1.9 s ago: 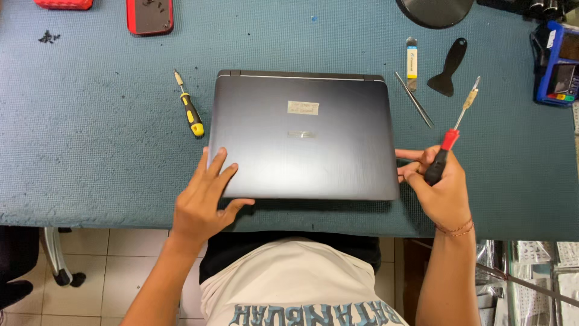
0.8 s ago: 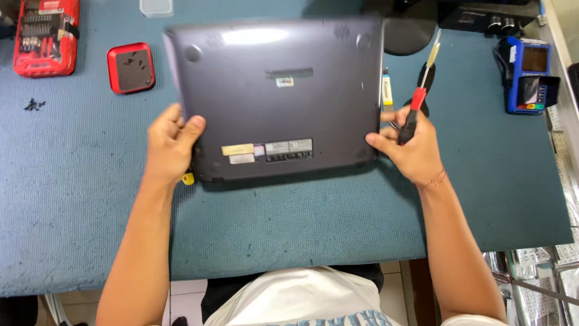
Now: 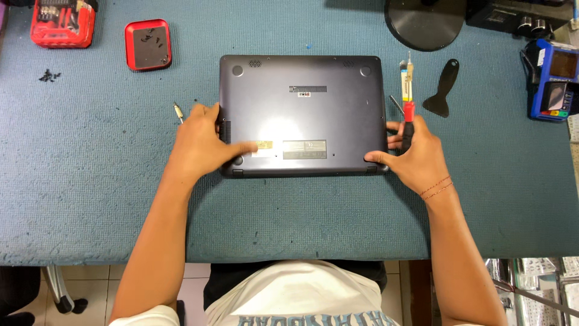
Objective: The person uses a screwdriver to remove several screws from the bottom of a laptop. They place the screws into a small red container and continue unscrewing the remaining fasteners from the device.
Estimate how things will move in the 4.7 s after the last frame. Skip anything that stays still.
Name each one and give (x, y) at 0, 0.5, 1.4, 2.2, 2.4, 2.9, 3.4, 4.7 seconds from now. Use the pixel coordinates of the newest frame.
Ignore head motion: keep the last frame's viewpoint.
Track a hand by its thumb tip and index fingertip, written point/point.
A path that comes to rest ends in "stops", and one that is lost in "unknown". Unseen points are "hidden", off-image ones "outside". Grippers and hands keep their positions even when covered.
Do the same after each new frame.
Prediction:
red and black screwdriver: (409, 112) (384, 106) (168, 70) (177, 47) (191, 46) (189, 63) (282, 102) (328, 103)
bunch of small black screws: (151, 39) (151, 39) (151, 39) (135, 46) (146, 47) (139, 58) (232, 82) (286, 84)
left hand: (251, 141)/(219, 113) (230, 153)/(216, 110) (149, 60)/(161, 43) (148, 80)/(128, 60) (150, 80)/(129, 60) (147, 79)/(127, 57) (220, 88)/(218, 71) (262, 84)/(259, 83)
right hand: (366, 154)/(401, 136) (352, 158)/(380, 134) (178, 79)/(185, 67) (189, 53)/(196, 46) (202, 54)/(210, 48) (200, 68)/(210, 66) (297, 99)/(286, 107) (341, 105)/(335, 105)

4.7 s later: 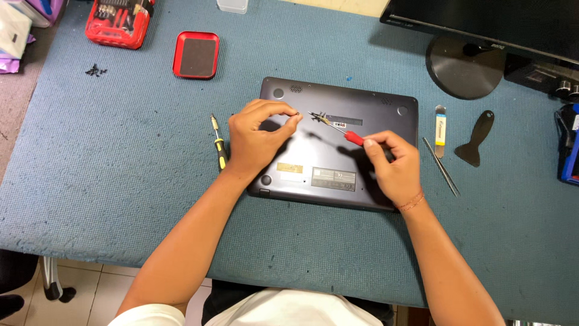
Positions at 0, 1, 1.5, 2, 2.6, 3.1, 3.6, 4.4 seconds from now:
red and black screwdriver: (355, 139) (357, 144) (353, 145) (365, 136) (342, 160) (324, 166) (322, 161) (322, 169)
bunch of small black screws: (318, 117) (317, 128) (312, 133) (319, 131) (308, 180) (299, 185) hidden hidden
left hand: (297, 115)/(294, 113) (302, 119)/(302, 124) (303, 122)/(298, 126) (309, 128)/(305, 126) (284, 167)/(277, 105) (284, 167)/(277, 104) (333, 172)/(330, 149) (331, 181)/(335, 138)
right hand: (367, 143)/(361, 142) (371, 144)/(367, 148) (362, 146)/(364, 145) (381, 143)/(383, 134) (366, 150)/(364, 140) (337, 164)/(340, 148) (312, 169)/(333, 157) (305, 176)/(329, 172)

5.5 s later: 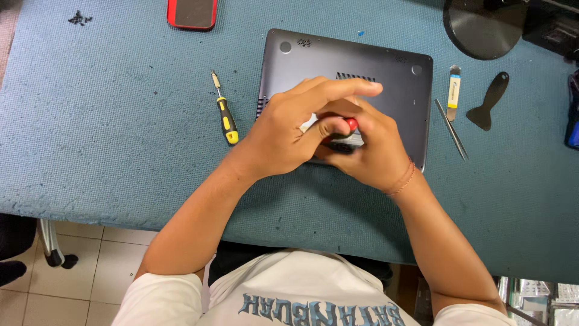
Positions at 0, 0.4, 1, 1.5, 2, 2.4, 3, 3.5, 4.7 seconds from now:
red and black screwdriver: (346, 127) (359, 115) (412, 120) (342, 117) (343, 114) (344, 115) (343, 119) (346, 124) (403, 107)
bunch of small black screws: hidden (328, 137) (360, 139) (319, 141) (317, 140) (318, 139) hidden hidden (348, 125)
left hand: (347, 122)/(371, 92) (324, 91)/(345, 57) (347, 141)/(354, 134) (290, 117)/(297, 105) (300, 104)/(305, 95) (322, 100)/(328, 89) (342, 112)/(363, 103) (349, 124)/(370, 94) (344, 122)/(349, 116)
right hand: (328, 139)/(342, 127) (341, 123)/(352, 110) (416, 112)/(423, 104) (330, 122)/(340, 104) (332, 118)/(338, 100) (333, 121)/(340, 104) (328, 131)/(332, 126) (324, 135)/(338, 131) (415, 104)/(421, 89)

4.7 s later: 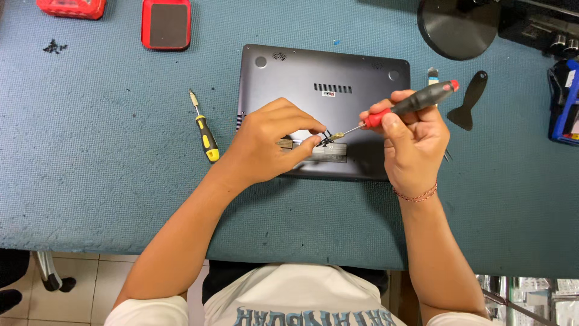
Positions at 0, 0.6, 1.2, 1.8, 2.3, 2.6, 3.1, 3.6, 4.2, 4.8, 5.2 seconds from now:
red and black screwdriver: (378, 119) (388, 119) (392, 120) (381, 130) (398, 124) (407, 138) (392, 144) (399, 145) stops
bunch of small black screws: (327, 139) (331, 132) (331, 129) (325, 132) (341, 140) (368, 155) (364, 159) hidden hidden hidden hidden
left hand: (319, 138)/(323, 132) (306, 122)/(304, 123) (321, 137)/(317, 126) (316, 138)/(317, 123) (324, 154)/(326, 119) (321, 169)/(329, 150) (343, 165)/(348, 148) (401, 150)/(432, 140) (414, 150)/(446, 123) (412, 147)/(448, 112) (416, 149)/(447, 115)
right hand: (389, 116)/(394, 100) (398, 117)/(408, 102) (405, 120)/(418, 106) (391, 127)/(405, 115) (402, 120)/(415, 109) (400, 136)/(416, 121) (377, 147)/(392, 133) (368, 157)/(385, 147) (378, 154)/(394, 147) (375, 158)/(395, 140) (382, 158)/(395, 153)

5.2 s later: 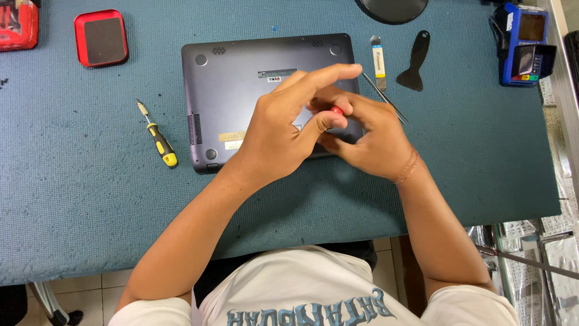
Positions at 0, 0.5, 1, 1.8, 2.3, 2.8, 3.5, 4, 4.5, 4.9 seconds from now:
red and black screwdriver: (334, 112) (334, 113) (341, 120) (322, 95) (316, 93) (319, 103) (354, 82) (414, 106) (378, 105) (272, 112)
bunch of small black screws: hidden hidden hidden (277, 117) (264, 102) (261, 102) (294, 92) (374, 128) (345, 130) (251, 142)
left hand: (340, 112)/(354, 72) (324, 115)/(355, 84) (333, 115)/(361, 77) (278, 118)/(276, 114) (254, 103)/(255, 98) (256, 110)/(259, 108) (262, 114)/(268, 92) (332, 163)/(335, 143) (306, 160)/(305, 137) (233, 173)/(229, 140)
right hand: (328, 130)/(337, 123) (323, 131)/(336, 125) (326, 131)/(330, 126) (307, 88)/(344, 87) (320, 86)/(340, 81) (331, 104)/(352, 94) (379, 76)/(379, 70) (418, 99)/(435, 77) (375, 101)/(394, 75) (268, 112)/(277, 78)

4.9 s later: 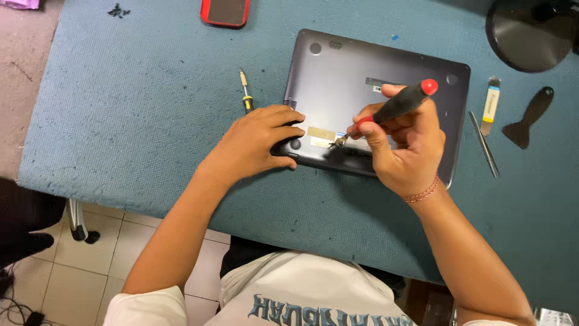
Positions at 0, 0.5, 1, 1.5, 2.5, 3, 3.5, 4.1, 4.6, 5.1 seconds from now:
red and black screwdriver: (369, 121) (278, 117) (271, 121) (270, 127) (264, 119) (268, 126) (265, 129) (271, 131) (266, 126) (262, 120)
bunch of small black screws: (336, 145) (261, 139) (258, 139) hidden hidden hidden hidden hidden hidden hidden
left hand: (292, 165)/(299, 131) (262, 161)/(263, 126) (263, 162)/(263, 127) (256, 144)/(256, 116) (249, 117)/(265, 102) (251, 117)/(267, 95) (277, 137)/(266, 90) (278, 134)/(274, 88) (269, 127)/(269, 85) (253, 127)/(253, 69)
right hand: (365, 121)/(388, 89) (274, 122)/(280, 91) (267, 126)/(269, 99) (258, 143)/(278, 124) (263, 136)/(275, 127) (268, 144)/(274, 137) (266, 136)/(277, 134) (268, 141)/(273, 133) (264, 138)/(281, 134) (261, 139)/(269, 130)

